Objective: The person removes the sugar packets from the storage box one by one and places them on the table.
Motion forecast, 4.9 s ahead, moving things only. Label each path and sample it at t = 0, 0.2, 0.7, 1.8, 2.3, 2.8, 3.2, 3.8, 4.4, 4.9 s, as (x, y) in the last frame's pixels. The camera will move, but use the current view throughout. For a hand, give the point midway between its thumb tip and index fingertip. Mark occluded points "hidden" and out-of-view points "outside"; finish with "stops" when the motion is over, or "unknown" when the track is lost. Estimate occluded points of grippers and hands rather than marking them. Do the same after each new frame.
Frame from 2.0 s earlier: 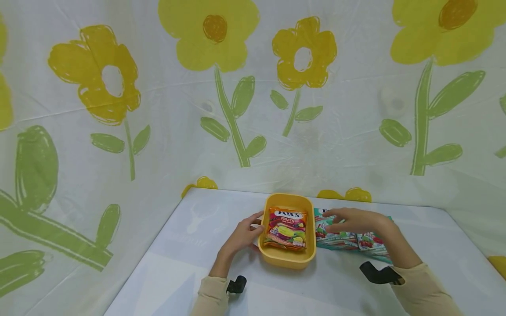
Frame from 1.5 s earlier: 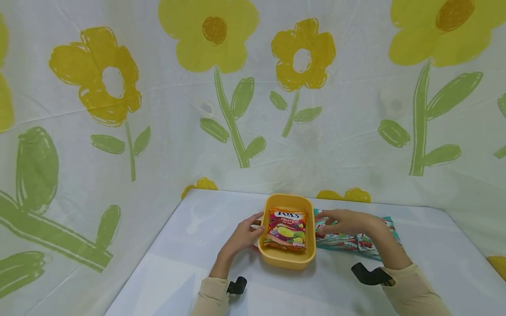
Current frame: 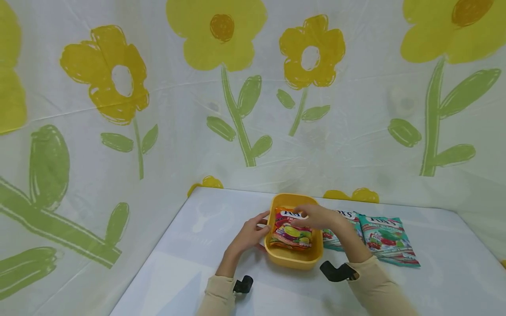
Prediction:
red and orange Fox's Fruits candy packet: (292, 229) (292, 229) (291, 228) (292, 228) (290, 226) (287, 225) (284, 224) (283, 222) stops
right hand: (290, 222) (290, 222) (290, 225) (290, 226) (295, 215) (287, 209) stops

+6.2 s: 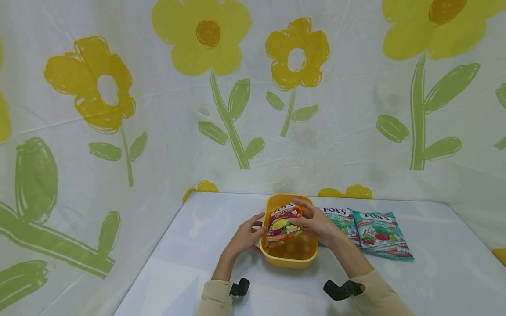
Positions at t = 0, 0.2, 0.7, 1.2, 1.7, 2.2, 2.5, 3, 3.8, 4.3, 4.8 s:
red and orange Fox's Fruits candy packet: (285, 223) (286, 223) (291, 222) (293, 222) (299, 222) (309, 225) (316, 227) (325, 232) (343, 241) (351, 249) (353, 255)
right hand: (290, 210) (292, 211) (298, 211) (301, 210) (308, 210) (319, 212) (327, 215) (336, 218) (356, 226) (363, 233) (366, 239)

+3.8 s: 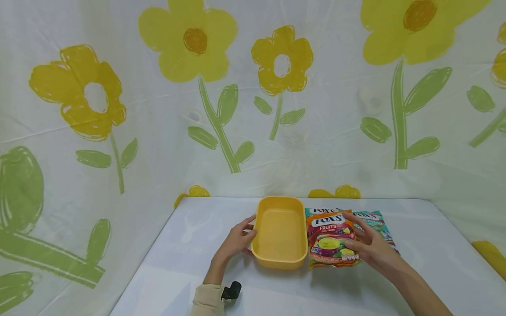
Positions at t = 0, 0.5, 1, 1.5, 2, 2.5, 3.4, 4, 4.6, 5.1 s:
red and orange Fox's Fruits candy packet: (332, 240) (340, 248) (342, 253) (339, 256) (335, 260) (332, 264) (332, 267) stops
right hand: (344, 225) (350, 231) (354, 237) (351, 240) (347, 243) (344, 247) (341, 251) (339, 255) (336, 260) (339, 264)

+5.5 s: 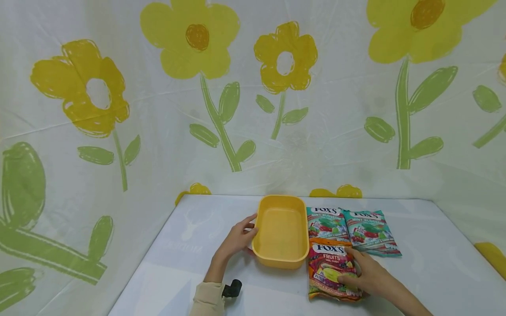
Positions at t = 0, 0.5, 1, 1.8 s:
right hand: (340, 264) (340, 263) (340, 264) (344, 253)

